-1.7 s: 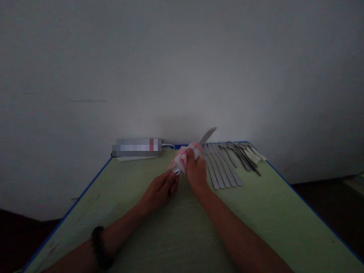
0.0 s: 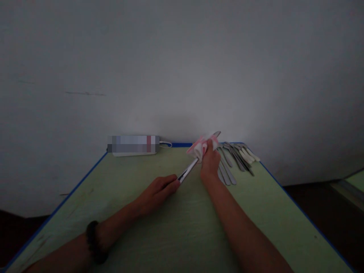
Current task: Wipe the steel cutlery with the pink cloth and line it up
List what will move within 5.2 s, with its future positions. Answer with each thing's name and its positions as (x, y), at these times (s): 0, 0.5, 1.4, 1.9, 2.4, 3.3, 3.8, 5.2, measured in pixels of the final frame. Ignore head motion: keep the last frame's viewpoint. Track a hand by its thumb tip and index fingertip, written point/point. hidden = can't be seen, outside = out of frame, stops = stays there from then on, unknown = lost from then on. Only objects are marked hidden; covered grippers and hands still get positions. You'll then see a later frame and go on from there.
steel table knife: (196, 161) (201, 161) (182, 164) (196, 162) (193, 153) (190, 154) (189, 155) (191, 153)
pink and white cloth: (201, 146) (226, 132) (180, 165) (212, 148) (213, 131) (202, 133) (197, 138) (218, 128)
left hand: (180, 182)/(174, 193) (180, 182)/(175, 197) (177, 185)/(171, 195) (177, 177)/(174, 192) (177, 169)/(172, 184) (178, 171)/(172, 184) (177, 171)/(169, 186) (174, 166)/(168, 181)
right hand: (207, 142)/(197, 151) (236, 126)/(219, 136) (183, 159)/(182, 175) (218, 139)/(210, 151) (214, 124)/(213, 136) (203, 126)/(202, 144) (205, 129)/(198, 147) (225, 125)/(220, 131)

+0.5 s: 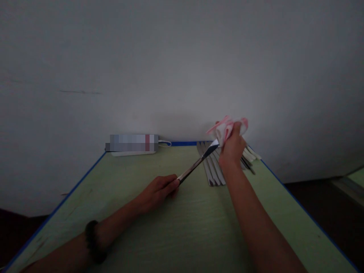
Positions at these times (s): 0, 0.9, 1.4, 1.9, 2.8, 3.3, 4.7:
steel table knife: (201, 160) (182, 163) (196, 160) (192, 152) (190, 153) (188, 153) (191, 151)
pink and white cloth: (227, 130) (180, 164) (212, 146) (213, 129) (201, 131) (197, 136) (218, 126)
left hand: (180, 181)/(175, 197) (177, 184)/(171, 195) (176, 177)/(173, 191) (177, 168)/(172, 183) (177, 170)/(172, 183) (176, 170)/(169, 185) (173, 165)/(168, 180)
right hand: (237, 124)/(220, 134) (182, 158)/(181, 174) (218, 137)/(211, 150) (214, 122)/(213, 134) (203, 124)/(202, 142) (205, 126)/(197, 145) (225, 122)/(220, 129)

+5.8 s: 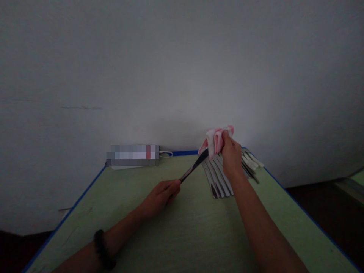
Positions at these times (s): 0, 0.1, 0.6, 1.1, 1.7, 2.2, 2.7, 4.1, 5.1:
steel table knife: (195, 165) (195, 166) (186, 159) (193, 158) (191, 158) (193, 170) (187, 162) (196, 174) (191, 168)
pink and white cloth: (216, 140) (216, 140) (182, 161) (188, 159) (179, 165) (198, 157) (182, 165) (214, 153) (190, 163)
left hand: (180, 182)/(173, 198) (180, 182)/(173, 199) (177, 178)/(179, 189) (180, 179)/(182, 186) (175, 176)/(175, 185) (183, 186)/(175, 200) (182, 179)/(182, 184) (178, 181)/(186, 195) (181, 184)/(181, 193)
right hand: (224, 132)/(220, 147) (226, 132)/(220, 147) (186, 155)/(185, 167) (189, 153)/(188, 152) (182, 161)/(177, 167) (205, 151)/(197, 161) (186, 160)/(180, 165) (222, 144)/(214, 147) (198, 152)/(189, 165)

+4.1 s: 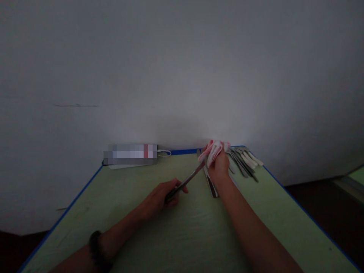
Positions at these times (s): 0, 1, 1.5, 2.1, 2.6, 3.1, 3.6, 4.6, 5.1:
steel table knife: (195, 173) (190, 167) (197, 170) (196, 170) (196, 171) (195, 171) (189, 168) stops
pink and white cloth: (213, 152) (188, 162) (209, 153) (208, 153) (208, 153) (206, 153) (188, 161) (186, 164) (186, 165)
left hand: (177, 180)/(184, 195) (180, 183)/(179, 192) (182, 189)/(179, 198) (182, 189)/(179, 198) (182, 188)/(179, 199) (182, 188)/(178, 200) (180, 183)/(178, 197) (181, 184)/(179, 197) (181, 186)/(180, 196)
right hand: (221, 143)/(213, 146) (197, 151)/(188, 164) (218, 143)/(205, 148) (217, 143)/(205, 147) (218, 143)/(204, 147) (215, 144)/(202, 150) (193, 152)/(185, 165) (191, 155)/(185, 168) (192, 155)/(185, 167)

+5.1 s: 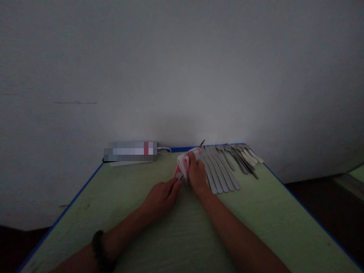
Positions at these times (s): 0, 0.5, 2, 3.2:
steel table knife: (188, 167) (187, 167) (194, 163) (191, 157)
pink and white cloth: (186, 162) (186, 162) (196, 156) (179, 166)
left hand: (181, 183)/(180, 193) (183, 184)/(181, 191) (181, 189)/(183, 199) (179, 174)/(174, 194)
right hand: (192, 152)/(185, 165) (192, 152)/(185, 165) (203, 147)/(197, 163) (182, 161)/(180, 161)

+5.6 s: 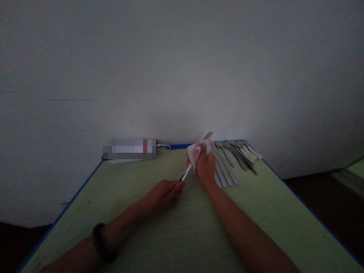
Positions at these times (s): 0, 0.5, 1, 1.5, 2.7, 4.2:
steel table knife: (193, 162) (193, 167) (201, 166) (193, 167) (193, 163) (189, 155)
pink and white cloth: (198, 152) (199, 154) (223, 147) (202, 156) (205, 144) (178, 165)
left hand: (185, 185)/(176, 201) (185, 187)/(174, 203) (184, 185)/(186, 194) (179, 180)/(178, 183) (177, 176)/(175, 193) (177, 173)/(178, 180)
right hand: (203, 145)/(195, 159) (205, 145)/(195, 155) (232, 138)/(224, 139) (207, 148)/(193, 157) (211, 137)/(197, 151) (182, 159)/(174, 166)

